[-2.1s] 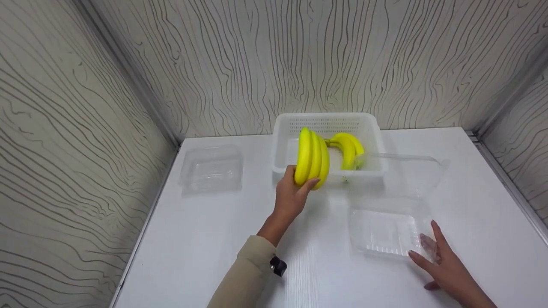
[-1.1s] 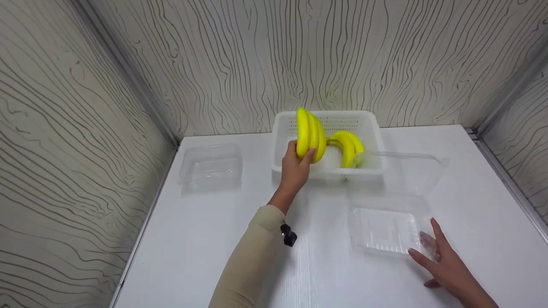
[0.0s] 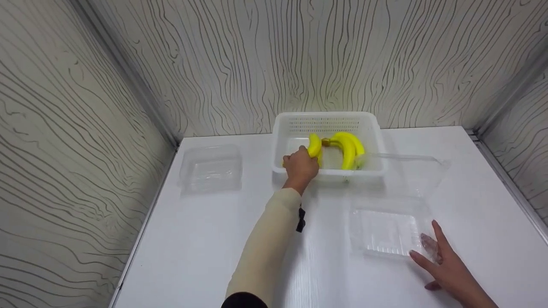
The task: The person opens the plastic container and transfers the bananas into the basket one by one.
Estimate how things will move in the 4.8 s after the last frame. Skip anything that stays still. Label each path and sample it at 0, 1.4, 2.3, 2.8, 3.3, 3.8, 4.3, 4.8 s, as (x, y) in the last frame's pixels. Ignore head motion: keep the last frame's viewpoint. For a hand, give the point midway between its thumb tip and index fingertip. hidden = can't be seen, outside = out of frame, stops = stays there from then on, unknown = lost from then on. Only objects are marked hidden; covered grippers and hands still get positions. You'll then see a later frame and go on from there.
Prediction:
left hand: (317, 163) (315, 161) (336, 184) (354, 189) (360, 186) (361, 190) (363, 195) (360, 207)

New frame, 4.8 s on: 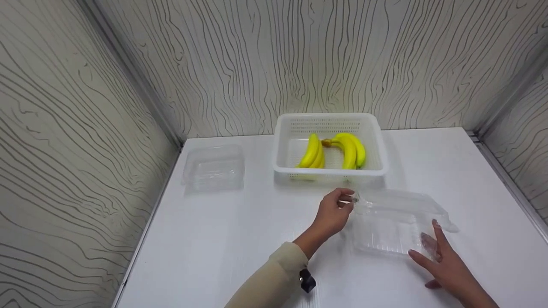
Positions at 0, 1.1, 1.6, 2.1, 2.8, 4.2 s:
left hand: (360, 206) (353, 223) (360, 237) (362, 241) (361, 239) (357, 234)
right hand: (428, 241) (431, 243) (441, 244) (439, 251) (439, 250) (443, 249)

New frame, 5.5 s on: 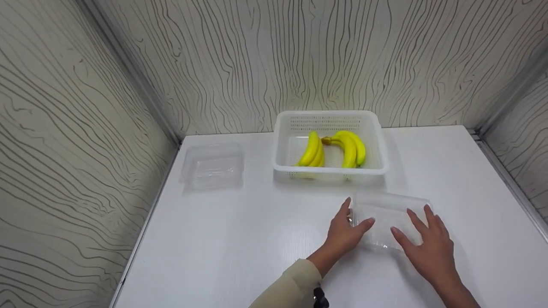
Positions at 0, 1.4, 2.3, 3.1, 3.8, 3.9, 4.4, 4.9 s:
clear plastic clamshell container: (392, 222) (393, 222) (402, 222) (428, 210) (437, 191) (438, 188) (432, 170) (432, 159)
left hand: (368, 216) (367, 216) (375, 220) (357, 228) (317, 231) (313, 230) (306, 228) (306, 229)

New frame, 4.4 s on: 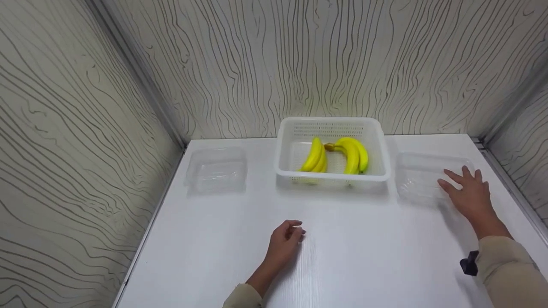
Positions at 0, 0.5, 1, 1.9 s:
clear plastic clamshell container: (435, 178) (434, 166) stops
right hand: (451, 181) (449, 169) (450, 166) (410, 213)

